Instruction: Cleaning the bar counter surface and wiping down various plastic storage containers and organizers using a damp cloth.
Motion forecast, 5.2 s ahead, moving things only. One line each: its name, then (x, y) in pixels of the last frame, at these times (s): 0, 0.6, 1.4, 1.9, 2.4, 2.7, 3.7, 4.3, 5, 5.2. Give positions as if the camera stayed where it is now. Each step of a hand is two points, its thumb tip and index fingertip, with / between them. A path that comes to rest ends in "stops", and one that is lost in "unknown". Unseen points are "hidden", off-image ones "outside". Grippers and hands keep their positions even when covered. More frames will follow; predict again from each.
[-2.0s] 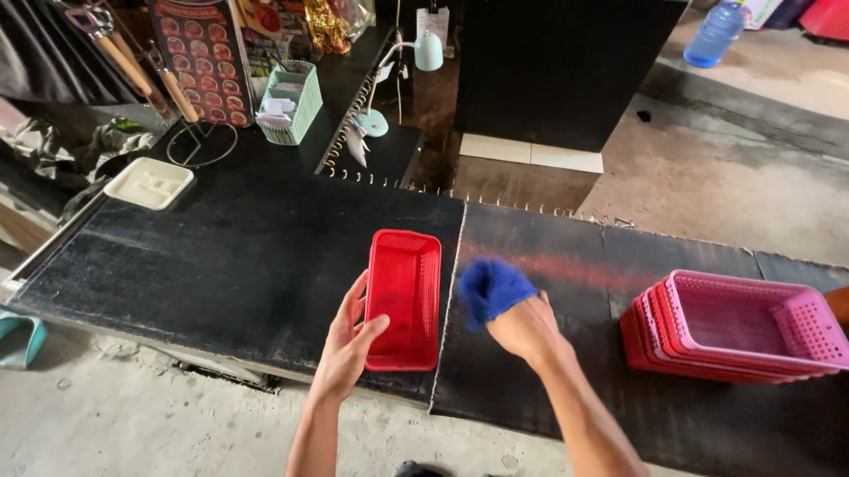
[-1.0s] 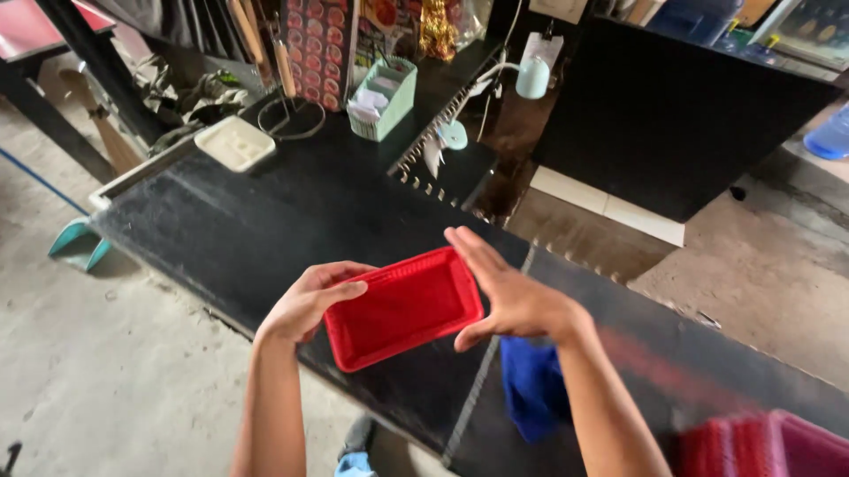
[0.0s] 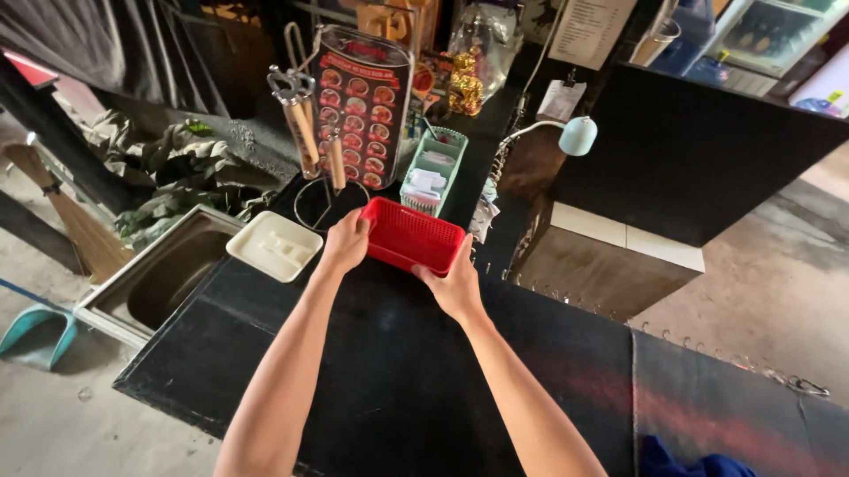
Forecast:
red plastic basket: (411, 237) (402, 230) (407, 231) (380, 229) stops
pink plastic basket: outside outside outside outside outside outside outside outside outside (630, 435)
left hand: (365, 216)/(361, 206) (314, 233)/(305, 225) (333, 263)/(301, 233) (367, 258)/(337, 226) (547, 314)/(559, 298) (714, 412)/(732, 391) outside outside outside outside/(711, 463)
right hand: (416, 266)/(473, 228) (409, 269)/(472, 230) (421, 268)/(460, 234) (425, 276)/(468, 241) (548, 320)/(563, 285) (705, 418)/(733, 374) outside outside outside outside

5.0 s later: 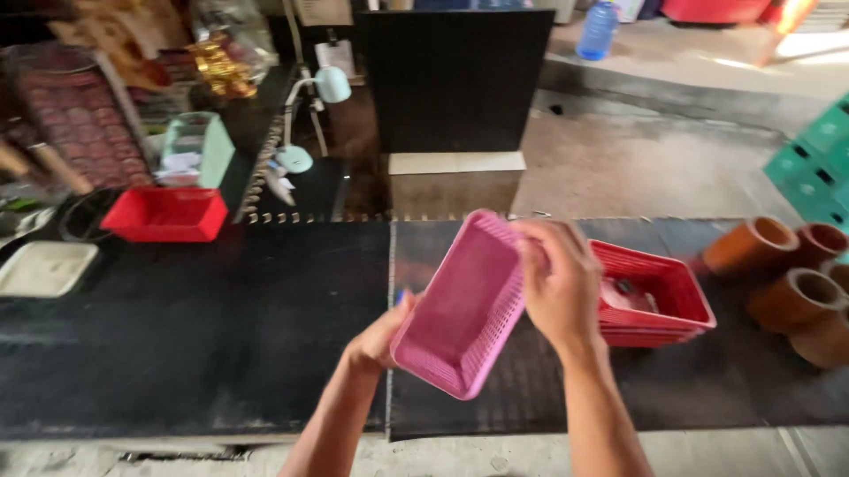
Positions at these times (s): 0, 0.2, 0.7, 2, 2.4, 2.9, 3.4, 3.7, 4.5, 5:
blue cloth: (399, 295) (399, 295) (443, 283) (404, 256) (403, 294) (442, 275) (376, 339) (378, 355) (370, 331) (395, 367)
pink plastic basket: (463, 303) (401, 293) (377, 287) (398, 269) (393, 273) (399, 291) (394, 281) (401, 285) (382, 281) (403, 285)
left hand: (416, 299)/(460, 286) (352, 318)/(383, 265) (341, 301)/(362, 262) (363, 304)/(372, 246) (356, 299)/(372, 247) (356, 310)/(381, 255) (361, 313)/(372, 255) (370, 327)/(378, 254) (351, 306)/(360, 257) (376, 325)/(380, 254)
right hand: (527, 236)/(527, 225) (479, 258)/(476, 244) (452, 272)/(458, 260) (379, 277)/(371, 258) (385, 314)/(382, 298) (452, 248)/(441, 241) (379, 350)/(371, 334) (388, 353)/(400, 349) (351, 396)/(359, 310) (388, 379)/(386, 348)

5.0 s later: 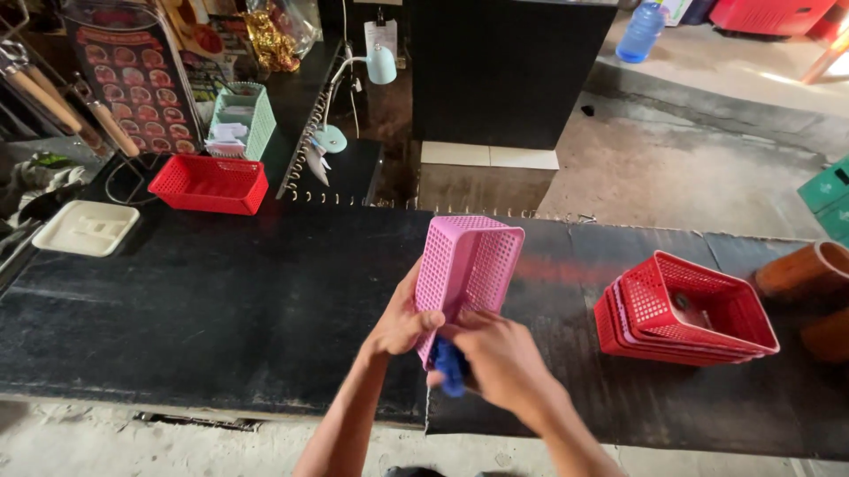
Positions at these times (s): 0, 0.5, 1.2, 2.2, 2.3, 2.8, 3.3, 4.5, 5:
blue cloth: (448, 363) (428, 361) (439, 376) (443, 387) (450, 368) (434, 371) (445, 354) (459, 355) (451, 361)
pink plastic basket: (467, 282) (458, 273) (451, 287) (472, 298) (477, 299) (455, 289) (448, 302) (462, 296) (486, 286)
left hand: (445, 321)/(446, 248) (441, 310)/(445, 258) (424, 311)/(445, 284) (448, 321)/(459, 295) (454, 324)/(465, 296) (422, 311)/(441, 289) (405, 307)/(448, 284) (433, 288)/(447, 287) (458, 318)/(444, 286)
right hand: (446, 375)/(445, 343) (430, 378)/(434, 317) (446, 371)/(436, 353) (460, 388)/(444, 356) (467, 370)/(459, 353) (436, 381)/(425, 349) (444, 387)/(455, 310) (467, 368)/(451, 348) (452, 369)/(441, 330)

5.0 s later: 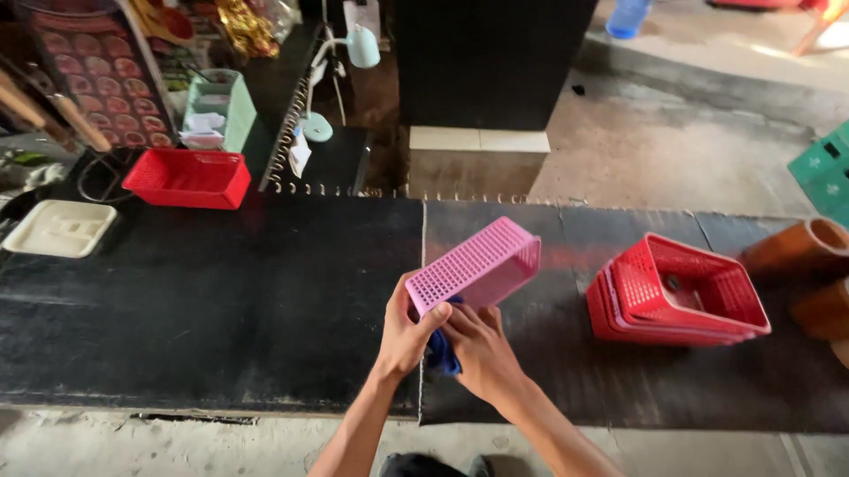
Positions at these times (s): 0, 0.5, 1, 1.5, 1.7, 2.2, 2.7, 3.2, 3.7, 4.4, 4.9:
blue cloth: (442, 347) (493, 323) (434, 363) (475, 310) (459, 326) (468, 327) (466, 319) (470, 357) (438, 313) (456, 281) (441, 271)
pink plastic basket: (475, 272) (469, 298) (485, 298) (491, 285) (489, 286) (492, 297) (454, 268) (444, 274) (461, 304) (468, 298) (451, 285)
left hand: (448, 305)/(433, 273) (432, 304)/(430, 279) (452, 292)/(442, 278) (454, 291)/(445, 270) (459, 293)/(445, 272) (465, 291)/(450, 278) (462, 336)/(453, 286) (453, 323)/(455, 298) (429, 317)/(443, 288) (444, 316)/(421, 263) (434, 311)/(404, 251)
right hand: (444, 355)/(431, 318) (476, 328)/(480, 304) (445, 377)/(433, 328) (466, 349)/(455, 311) (450, 371)/(441, 315) (447, 365)/(435, 324) (461, 346)/(462, 310) (462, 367)/(460, 336) (440, 352)/(436, 288) (447, 326)/(434, 282) (441, 330)/(425, 265)

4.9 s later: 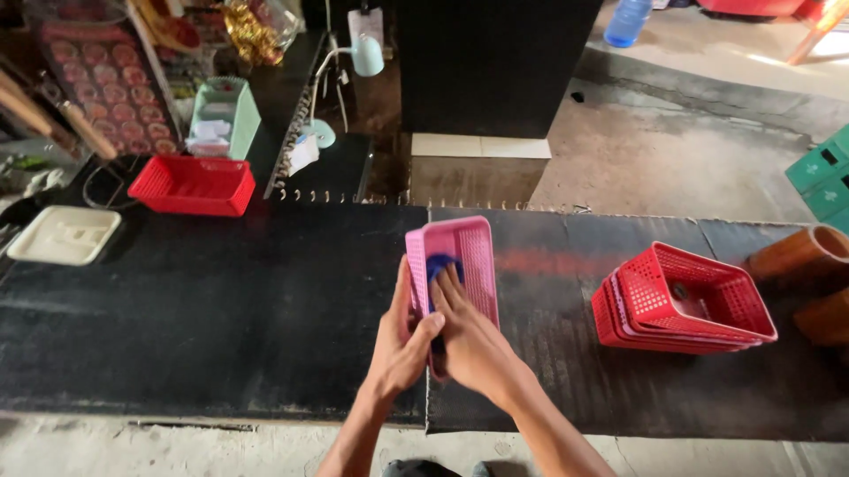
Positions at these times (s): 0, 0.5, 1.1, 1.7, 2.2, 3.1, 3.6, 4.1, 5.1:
blue cloth: (443, 276) (449, 317) (449, 329) (448, 331) (444, 351) (458, 360) (446, 361) (486, 325) (456, 349)
pink plastic basket: (452, 289) (459, 282) (461, 276) (458, 275) (470, 283) (480, 282) (477, 281) (476, 302) (476, 307)
left hand: (436, 316)/(406, 256) (439, 328)/(408, 251) (431, 310)/(411, 249) (431, 304)/(409, 247) (453, 316)/(431, 254) (461, 299)/(446, 249) (458, 316)/(440, 275) (453, 308)/(441, 283) (442, 299)/(441, 291)
right hand: (442, 334)/(427, 269) (468, 359)/(441, 303) (449, 350)/(445, 324) (451, 354)/(433, 317) (454, 353)/(441, 326) (449, 387)/(459, 325) (441, 375)/(440, 320) (499, 336)/(493, 303) (466, 385)/(451, 326)

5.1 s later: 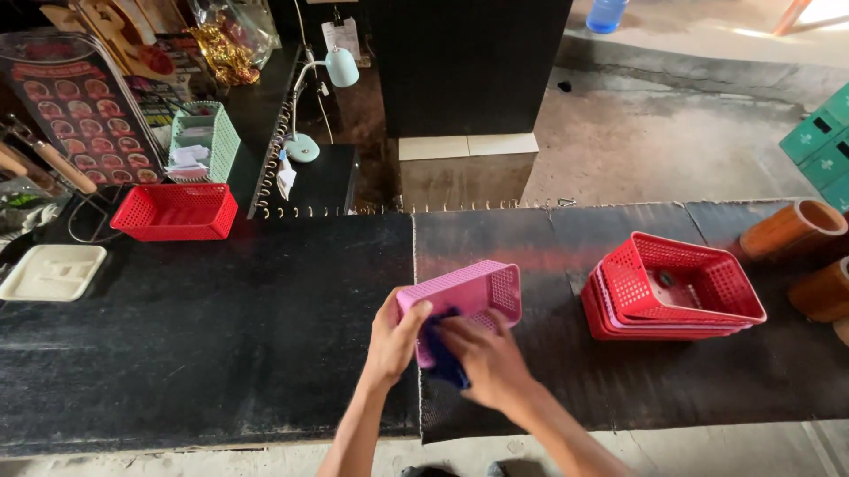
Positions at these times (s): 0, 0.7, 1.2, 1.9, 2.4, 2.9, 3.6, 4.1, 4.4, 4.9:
blue cloth: (444, 350) (452, 297) (493, 274) (439, 277) (498, 263) (551, 312) (530, 273) (521, 261) (489, 299) (452, 305)
pink plastic basket: (460, 307) (469, 310) (469, 302) (478, 305) (472, 310) (433, 277) (492, 335) (481, 311) (467, 326) (473, 325)
left hand: (425, 302)/(425, 293) (419, 286)/(428, 282) (430, 286)/(433, 279) (428, 293)/(429, 271) (436, 299)/(436, 282) (371, 278)/(399, 269) (492, 358)/(497, 321) (475, 364)/(486, 352) (420, 294)/(427, 319) (403, 279)/(428, 315)
right hand: (457, 385)/(437, 327) (437, 330)/(441, 301) (472, 290)/(487, 281) (448, 309)/(438, 269) (517, 277)/(510, 251) (565, 305)/(561, 290) (521, 290)/(531, 283) (534, 278)/(531, 254) (482, 319)/(495, 288) (450, 348)/(451, 324)

